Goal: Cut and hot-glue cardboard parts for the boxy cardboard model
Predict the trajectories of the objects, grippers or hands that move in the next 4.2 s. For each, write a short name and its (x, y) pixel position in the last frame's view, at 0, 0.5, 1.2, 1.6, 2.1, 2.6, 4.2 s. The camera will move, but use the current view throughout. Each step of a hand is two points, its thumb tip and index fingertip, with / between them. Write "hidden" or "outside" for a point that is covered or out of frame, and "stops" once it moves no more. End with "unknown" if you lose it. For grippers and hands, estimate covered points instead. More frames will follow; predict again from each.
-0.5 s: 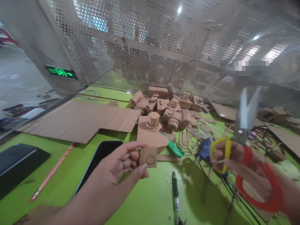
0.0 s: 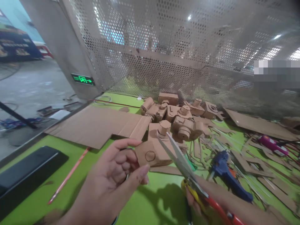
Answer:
scissors with red and yellow handles: hidden (187, 176) (182, 179) (183, 177) (180, 180) (181, 178) (183, 175)
small cardboard piece with a drawn circle: (148, 154) (145, 169) hidden hidden hidden hidden hidden
left hand: (147, 163)/(140, 146) (147, 176)/(142, 163) (148, 180)/(156, 179) unknown

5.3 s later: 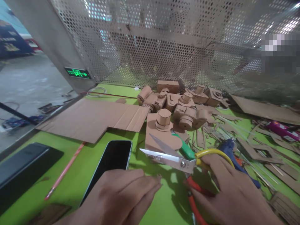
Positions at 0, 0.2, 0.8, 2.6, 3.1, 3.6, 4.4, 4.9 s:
scissors with red and yellow handles: (186, 165) (185, 166) (183, 169) (184, 163) (183, 164) (183, 169) (188, 163) (189, 175)
small cardboard piece with a drawn circle: hidden (138, 191) (132, 184) hidden (139, 186) (140, 202) (155, 165) (148, 152)
left hand: (155, 186)/(159, 190) (152, 180)/(157, 192) (150, 170)/(157, 170) (156, 199)/(160, 206) (160, 180)/(162, 183) (154, 165)/(153, 185) (157, 159)/(154, 156) (152, 156)/(143, 161)
right hand: (197, 179)/(199, 170) (194, 177)/(200, 171) (197, 185)/(197, 175) (192, 176)/(198, 168) (193, 178)/(198, 172) (193, 184)/(196, 172) (188, 182)/(195, 170) (193, 205)/(196, 192)

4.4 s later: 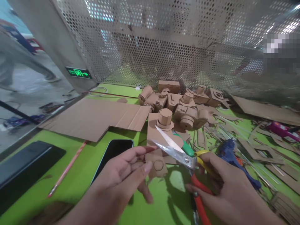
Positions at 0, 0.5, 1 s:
scissors with red and yellow handles: (188, 162) (190, 174) hidden
small cardboard piece with a drawn circle: (156, 164) (150, 150) (152, 155)
left hand: (158, 158)/(156, 155) (154, 154)/(144, 159) (155, 157)/(146, 164)
right hand: (189, 181)/(195, 169) (194, 203)/(197, 190) unknown

